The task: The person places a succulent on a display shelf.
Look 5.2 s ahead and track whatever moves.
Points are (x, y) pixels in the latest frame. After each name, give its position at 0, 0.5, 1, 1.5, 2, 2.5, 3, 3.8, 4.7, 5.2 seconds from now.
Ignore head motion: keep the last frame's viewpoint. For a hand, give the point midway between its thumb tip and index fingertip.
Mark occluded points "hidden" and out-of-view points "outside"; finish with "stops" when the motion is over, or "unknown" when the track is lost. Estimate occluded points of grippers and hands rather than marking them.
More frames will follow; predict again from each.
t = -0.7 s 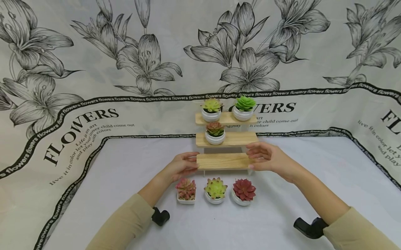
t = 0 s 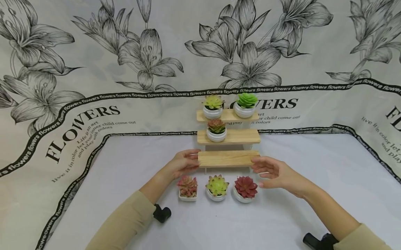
dark red succulent in round white pot: (245, 189) (245, 189) (245, 189) (245, 189) (246, 188) (245, 189) (245, 188) (246, 185) (254, 169) (257, 158)
right hand: (261, 171) (261, 181) (259, 186) (254, 188) (250, 190) (250, 189) (250, 188) (251, 185) (258, 168) (261, 159)

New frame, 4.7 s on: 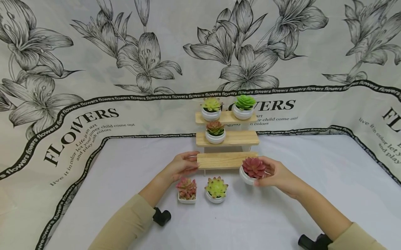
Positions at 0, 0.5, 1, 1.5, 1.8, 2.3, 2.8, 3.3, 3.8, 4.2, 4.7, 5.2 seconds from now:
dark red succulent in round white pot: (253, 170) (256, 159) (257, 149) (254, 144) (252, 141) (248, 134) (245, 131) stops
right hand: (257, 169) (260, 160) (260, 150) (258, 146) (256, 141) (252, 134) (249, 132) (249, 130) (255, 132) (261, 135) (267, 136) (265, 142)

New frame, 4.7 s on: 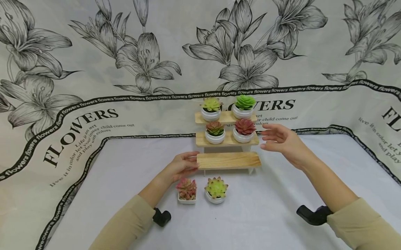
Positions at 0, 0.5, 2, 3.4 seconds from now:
right hand: (267, 135) (265, 141) (246, 180) (226, 186)

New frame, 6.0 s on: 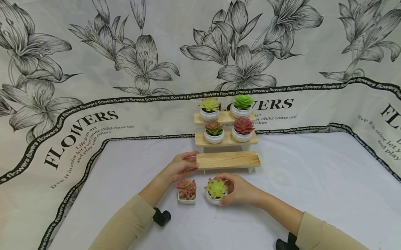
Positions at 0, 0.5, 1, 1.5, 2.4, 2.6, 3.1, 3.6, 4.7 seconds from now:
red-tipped yellow-green succulent in round white pot: (216, 191) (218, 186) (219, 174) (217, 166) (214, 157) stops
right hand: (223, 189) (225, 184) (226, 173) (224, 164) (222, 155) (222, 155) (227, 155) (234, 162) (212, 186)

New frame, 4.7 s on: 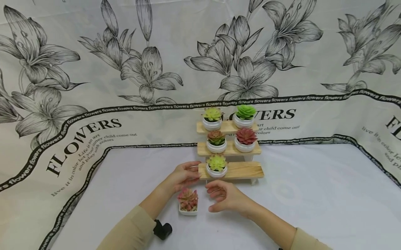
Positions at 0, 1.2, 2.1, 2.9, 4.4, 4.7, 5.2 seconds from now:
pink succulent in square white pot: (188, 202) (188, 203) (201, 203) (215, 199) (243, 182) (245, 176) (246, 167)
right hand: (213, 196) (194, 205) (206, 205) (219, 201) (247, 181) (250, 176) (252, 167)

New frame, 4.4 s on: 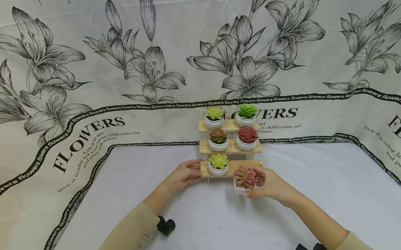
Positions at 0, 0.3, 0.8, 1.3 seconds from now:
pink succulent in square white pot: (244, 180) (247, 174) (247, 166) (246, 162)
right hand: (249, 179) (252, 174) (253, 165) (253, 161)

